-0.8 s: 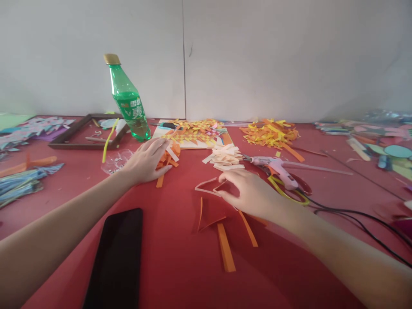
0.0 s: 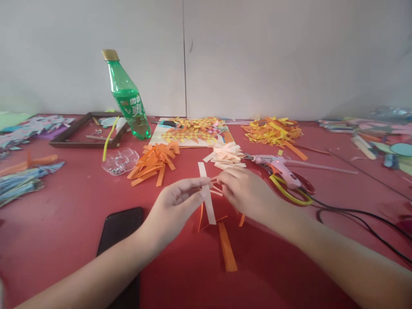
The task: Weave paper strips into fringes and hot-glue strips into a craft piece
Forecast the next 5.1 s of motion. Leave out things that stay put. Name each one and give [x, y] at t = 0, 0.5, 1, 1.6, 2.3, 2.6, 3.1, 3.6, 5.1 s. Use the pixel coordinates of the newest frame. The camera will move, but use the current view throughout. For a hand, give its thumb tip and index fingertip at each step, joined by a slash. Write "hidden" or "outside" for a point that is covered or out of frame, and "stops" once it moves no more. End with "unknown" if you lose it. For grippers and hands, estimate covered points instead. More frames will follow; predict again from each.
pale peach paper strip: [207, 192] [199, 194] [194, 194] [208, 210] [208, 206] [212, 207] [217, 213] [218, 217] [221, 207]
orange paper strip: [242, 220] [242, 220] [244, 211] [270, 242] [228, 221] [224, 227] [216, 217] [230, 222] [217, 215]
left hand: [209, 191]/[210, 183] [203, 190]/[203, 181] [196, 186]/[197, 181] [213, 208]/[216, 201] [212, 204]/[210, 189] [214, 208]/[211, 186] [219, 215]/[213, 190] [222, 220]/[214, 193] [220, 214]/[215, 194]
right hand: [229, 185]/[223, 190] [238, 193]/[234, 195] [255, 203]/[248, 197] [243, 206]/[249, 214] [251, 203]/[229, 211] [225, 213]/[224, 194] [227, 216]/[234, 196] [227, 219]/[232, 195] [224, 217]/[226, 220]

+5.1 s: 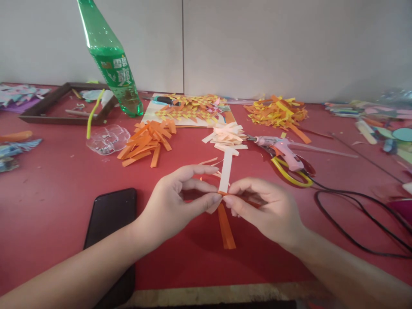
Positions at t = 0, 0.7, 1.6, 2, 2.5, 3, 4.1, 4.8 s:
pale peach paper strip: [223, 187] [225, 194] [223, 194] [224, 197] [223, 210] [231, 222] [218, 217] [252, 162]
orange paper strip: [223, 195] [225, 200] [225, 200] [227, 204] [227, 209] [230, 213] [242, 228] [255, 179]
left hand: [222, 195]/[216, 174] [224, 204]/[217, 169] [222, 199]/[209, 188] [225, 203]/[216, 186] [226, 205]/[213, 195] [216, 202]/[230, 209] [228, 224]/[217, 218] [209, 194]/[209, 207]
right hand: [226, 197]/[227, 200] [225, 201]/[229, 204] [223, 202]/[227, 203] [225, 207]/[231, 209] [224, 209]/[230, 213] [230, 206]/[235, 210] [225, 210]/[224, 215] [254, 162]/[252, 167]

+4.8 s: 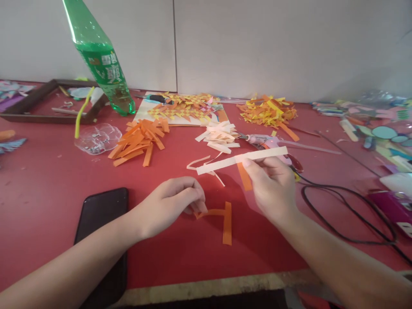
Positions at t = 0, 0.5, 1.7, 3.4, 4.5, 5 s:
pale peach paper strip: [242, 159] [229, 175] [194, 180] [191, 167] [193, 163] [194, 164]
pink hot glue gun: [269, 142] [269, 142] [269, 145] [253, 193] [241, 195] [248, 198]
orange paper strip: [245, 176] [238, 193] [230, 224] stops
orange paper strip: [210, 212] [210, 193] stops
left hand: [200, 192]/[200, 204] [184, 169]/[191, 165] [189, 172]/[197, 174] [191, 175]/[191, 156] [189, 180]/[195, 160] [188, 180]/[194, 163]
right hand: [244, 159]/[242, 164] [231, 174]/[233, 181] [272, 159]/[280, 162] [235, 189]/[236, 186] [237, 189]/[239, 191] [241, 190]/[246, 193]

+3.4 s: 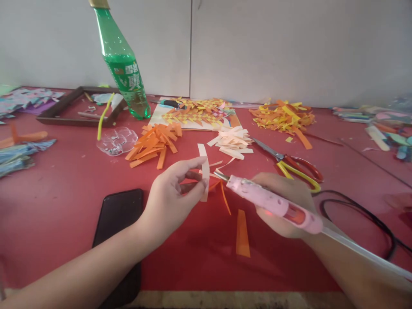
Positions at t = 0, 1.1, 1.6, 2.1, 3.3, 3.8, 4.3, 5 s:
pink hot glue gun: [270, 203] [258, 204] [265, 208] hidden [270, 210] [273, 209] [273, 193] [274, 175]
left hand: [206, 180]/[206, 161] [204, 185]/[210, 165] [203, 185]/[209, 168] [206, 189]/[209, 172] [206, 188]/[211, 170] [211, 188]/[214, 173] [211, 189]/[212, 169] [213, 186]/[212, 169]
right hand: [249, 197]/[250, 194] [253, 197]/[255, 200] [256, 199]/[262, 202] unknown

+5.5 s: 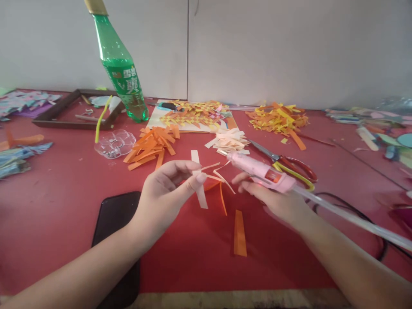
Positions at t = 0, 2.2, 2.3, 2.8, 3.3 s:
pink hot glue gun: [259, 172] [274, 142] [270, 142] [258, 151] [254, 166]
left hand: [202, 172]/[198, 169] [308, 228]/[272, 213] [303, 227]/[274, 215] [310, 227]/[277, 226] [318, 255]/[284, 233]

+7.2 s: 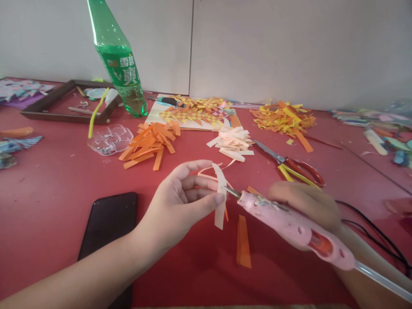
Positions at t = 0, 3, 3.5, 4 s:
pale peach paper strip: [221, 194] [221, 188] [208, 185] [207, 179]
pink hot glue gun: [291, 226] [292, 181] [297, 155] hidden
left hand: [225, 192]/[210, 167] [220, 188]/[210, 168] [211, 176]/[205, 166] [209, 171]/[203, 165]
right hand: [274, 201]/[272, 207] [274, 198]/[276, 200] [287, 157]/[303, 178] unknown

